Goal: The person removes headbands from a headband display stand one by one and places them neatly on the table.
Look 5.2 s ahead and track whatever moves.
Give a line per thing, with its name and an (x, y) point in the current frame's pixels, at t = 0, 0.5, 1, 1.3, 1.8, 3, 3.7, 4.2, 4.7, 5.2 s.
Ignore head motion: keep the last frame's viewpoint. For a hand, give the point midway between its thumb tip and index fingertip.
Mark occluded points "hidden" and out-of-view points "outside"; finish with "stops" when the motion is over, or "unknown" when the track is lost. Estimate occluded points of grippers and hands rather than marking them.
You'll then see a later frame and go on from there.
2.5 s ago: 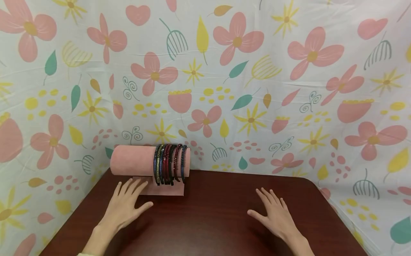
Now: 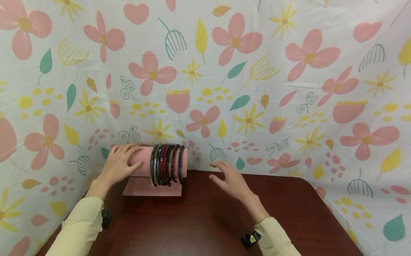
blue beaded headband: (180, 163) (180, 163) (180, 163) (180, 163) (180, 162) (185, 163) (190, 164) (192, 172) (195, 181) (193, 188)
right hand: (216, 171) (205, 162) (188, 154) (186, 152) (180, 153) (186, 156) (192, 158) (196, 165) (198, 175) (194, 182)

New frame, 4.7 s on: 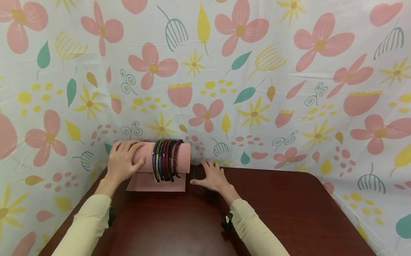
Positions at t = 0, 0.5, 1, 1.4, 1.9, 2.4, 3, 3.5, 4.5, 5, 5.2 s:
blue beaded headband: (199, 177) (197, 184) (197, 189) (202, 191) stops
brown beaded headband: (176, 157) (176, 157) (176, 157) (176, 157) (176, 157) (176, 157) (176, 157) (175, 157) (178, 159) (189, 159) (194, 160)
right hand: (202, 171) (198, 178) (197, 182) (200, 175) (202, 167) (202, 158) (190, 152) (181, 153) (181, 156) (192, 155) (197, 156)

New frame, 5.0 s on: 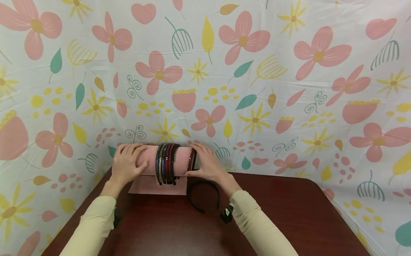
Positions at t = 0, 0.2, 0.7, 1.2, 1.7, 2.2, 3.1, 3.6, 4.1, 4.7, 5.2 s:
brown beaded headband: (191, 162) (196, 163) (207, 167) (217, 175) (225, 183) (232, 190) (234, 194) stops
right hand: (194, 159) (199, 159) (210, 162) (219, 167) (226, 174) (230, 183) (232, 184) (229, 171) (223, 165) (207, 156) (194, 155)

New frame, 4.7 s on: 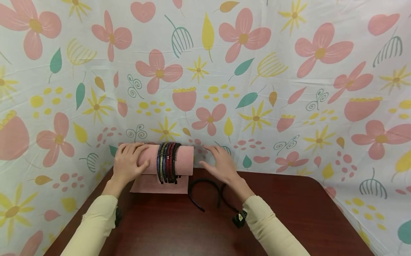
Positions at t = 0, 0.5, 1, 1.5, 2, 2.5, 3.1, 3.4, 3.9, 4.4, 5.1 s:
black toothed headband: (174, 160) (174, 160) (174, 160) (174, 160) (178, 161) (185, 161) (198, 161) (206, 163) (220, 166) (232, 171) (253, 183)
right hand: (208, 155) (195, 154) (183, 155) (180, 158) (183, 158) (189, 157) (203, 157) (210, 159) (224, 161) (236, 165) (254, 176)

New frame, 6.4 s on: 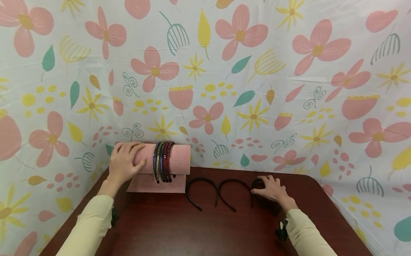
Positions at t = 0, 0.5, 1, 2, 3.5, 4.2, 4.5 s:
right hand: (263, 184) (262, 185) (261, 178) (240, 167) (187, 152) (174, 154) (174, 154)

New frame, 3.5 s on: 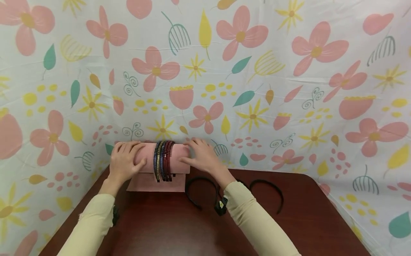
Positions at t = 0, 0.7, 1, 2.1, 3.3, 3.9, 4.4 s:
red beaded headband: (167, 158) (167, 158) (167, 158) (189, 159) (228, 169) (248, 177) (262, 183)
right hand: (187, 152) (175, 153) (175, 154) (192, 153) (232, 163) (250, 170) (264, 176)

